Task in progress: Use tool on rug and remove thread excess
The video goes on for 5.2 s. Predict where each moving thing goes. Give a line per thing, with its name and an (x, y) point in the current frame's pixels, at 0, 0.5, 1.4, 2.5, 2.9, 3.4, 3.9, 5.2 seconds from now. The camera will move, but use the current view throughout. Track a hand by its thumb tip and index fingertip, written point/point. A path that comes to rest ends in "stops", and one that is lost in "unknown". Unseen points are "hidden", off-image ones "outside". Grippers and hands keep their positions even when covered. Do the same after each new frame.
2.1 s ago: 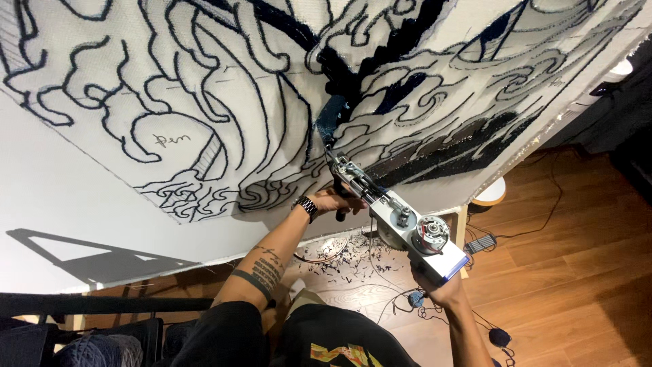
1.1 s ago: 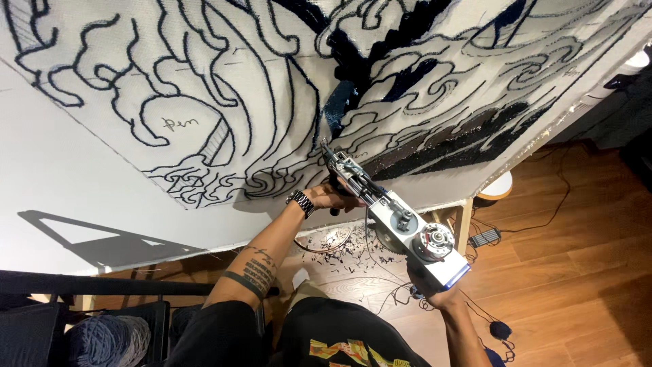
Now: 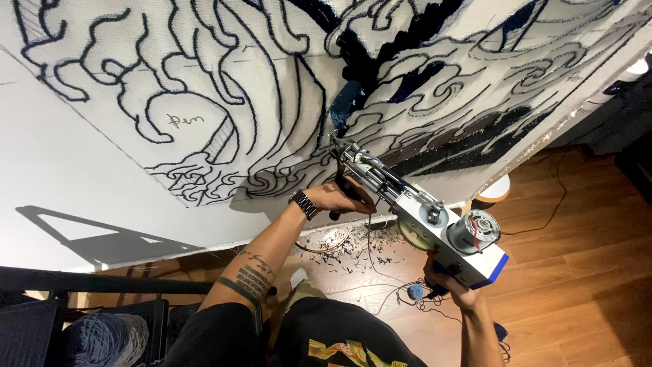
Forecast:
white and blue tufting gun: (418, 209) (414, 209) (414, 208) (374, 211) (374, 207) (366, 191) (368, 176) (361, 169)
left hand: (367, 213)/(374, 209) (363, 215)/(371, 209) (362, 220)/(367, 216) (330, 183)/(321, 192) (328, 181)/(321, 188) (327, 161)/(311, 170) (319, 149)/(307, 162) (311, 143)/(302, 152)
right hand: (436, 277)/(433, 273) (430, 274)/(428, 271) (430, 273)/(425, 267) (384, 269)/(392, 258) (385, 266)/(393, 252) (377, 248)/(384, 236) (366, 228)/(371, 219) (367, 225)/(377, 220)

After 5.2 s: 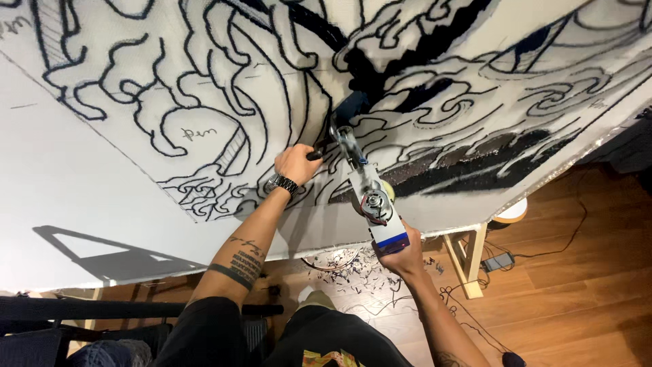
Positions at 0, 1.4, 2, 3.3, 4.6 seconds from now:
white and blue tufting gun: (368, 187) (390, 194) (416, 220) stops
left hand: (318, 160)/(309, 168) (360, 185)/(358, 169) (384, 210)/(382, 203) (378, 226)/(380, 223) (371, 223)/(368, 219)
right hand: (374, 244)/(384, 239) (397, 259)/(404, 250) (424, 283)/(436, 270) (431, 284)/(433, 292) (428, 280)/(431, 288)

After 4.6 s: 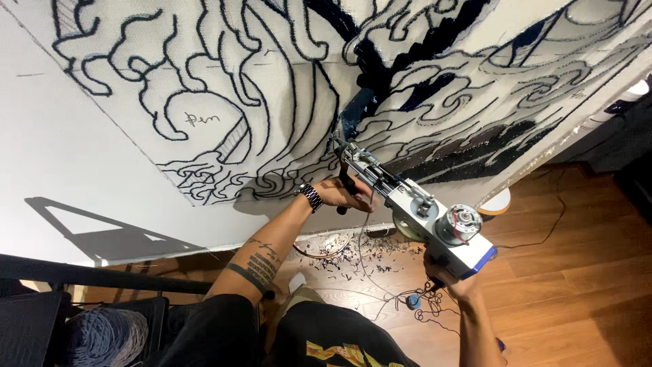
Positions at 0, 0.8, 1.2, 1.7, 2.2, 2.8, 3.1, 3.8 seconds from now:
white and blue tufting gun: (414, 204) (381, 214) (380, 208) (374, 193) (368, 186) (372, 182) (372, 180) (373, 174)
left hand: (372, 206)/(369, 202) (338, 185)/(325, 193) (339, 182)/(326, 190) (334, 166)/(322, 176) (327, 156)/(315, 166) (323, 156)/(316, 164) (324, 152)/(316, 162) (322, 147)/(314, 158)
right hand: (425, 260)/(427, 268) (385, 272)/(393, 261) (387, 266)/(395, 259) (383, 250)/(393, 242) (381, 242)/(384, 215) (372, 231)/(381, 233) (375, 230)/(385, 232) (380, 227)/(388, 226)

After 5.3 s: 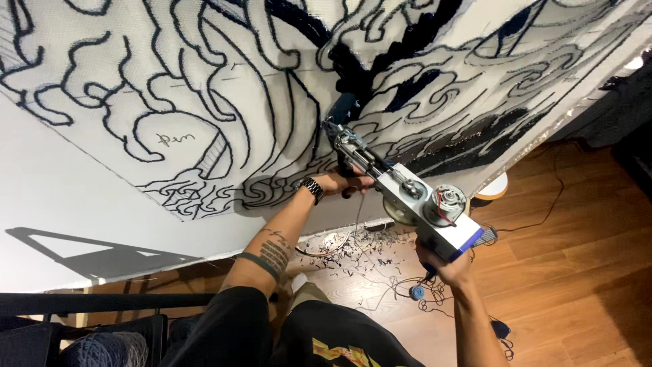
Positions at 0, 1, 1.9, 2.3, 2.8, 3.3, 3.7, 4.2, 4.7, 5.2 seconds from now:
white and blue tufting gun: (403, 190) (379, 216) (376, 212) (375, 210) (363, 196) (362, 185) (359, 182) (359, 182) (357, 177) (359, 175)
left hand: (374, 182)/(370, 188) (358, 210)/(356, 205) (353, 200)/(344, 202) (354, 200)/(344, 202) (334, 180)/(322, 190) (318, 163)/(308, 176) (316, 164)/(307, 175) (312, 159)/(304, 171) (313, 154)/(301, 165) (308, 148)/(297, 159)
right hand: (404, 251)/(422, 239) (394, 271)/(400, 263) (392, 271)/(404, 262) (393, 272)/(404, 265) (382, 252)/(392, 244) (370, 240)/(382, 238) (370, 235)/(384, 231) (369, 232)/(381, 226) stops

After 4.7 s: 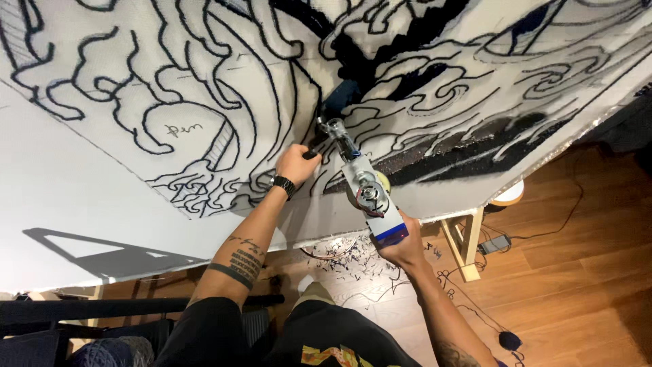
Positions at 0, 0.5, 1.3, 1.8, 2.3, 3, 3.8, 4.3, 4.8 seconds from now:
white and blue tufting gun: (363, 179) (364, 177) (403, 217) (407, 220) (406, 231) (412, 224) (384, 218) (382, 214) (375, 198)
left hand: (319, 156)/(306, 166) (314, 150)/(302, 160) (376, 202)/(367, 207) (375, 212)/(373, 218) (366, 223)/(379, 218) (369, 229)/(369, 234) (343, 194)/(340, 204) (339, 194)/(332, 202) (338, 174)/(321, 185)
right hand: (374, 234)/(385, 231) (370, 235)/(381, 230) (416, 279)/(421, 270) (423, 285)/(433, 265) (435, 292)/(441, 272) (436, 288)/(435, 273) (397, 281)/(402, 270) (391, 276)/(399, 267) (382, 260)/(391, 250)

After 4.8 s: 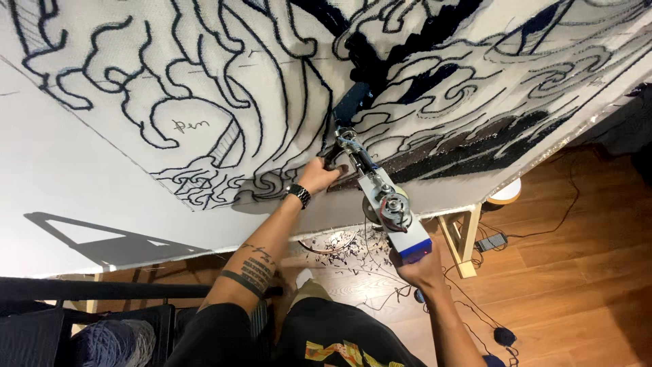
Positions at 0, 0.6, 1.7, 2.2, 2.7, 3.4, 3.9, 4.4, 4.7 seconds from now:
white and blue tufting gun: (380, 191) (363, 183) (370, 174) (372, 172) (374, 168) (422, 189) (420, 206) (392, 217) (390, 218)
left hand: (343, 165)/(327, 176) (318, 150)/(305, 158) (313, 144)/(307, 153) (316, 145)/(308, 153) (317, 143)/(310, 145) (374, 188)/(380, 180) (388, 207)/(385, 206) (364, 209)/(358, 207) (366, 210)/(359, 210)
right hand: (386, 251)/(395, 242) (384, 242)/(384, 217) (374, 230)/(382, 227) (380, 226)/(390, 223) (384, 223)/(394, 220) (419, 249)/(427, 244) (422, 272)/(431, 267) (404, 278)/(415, 260) (405, 278)/(412, 266)

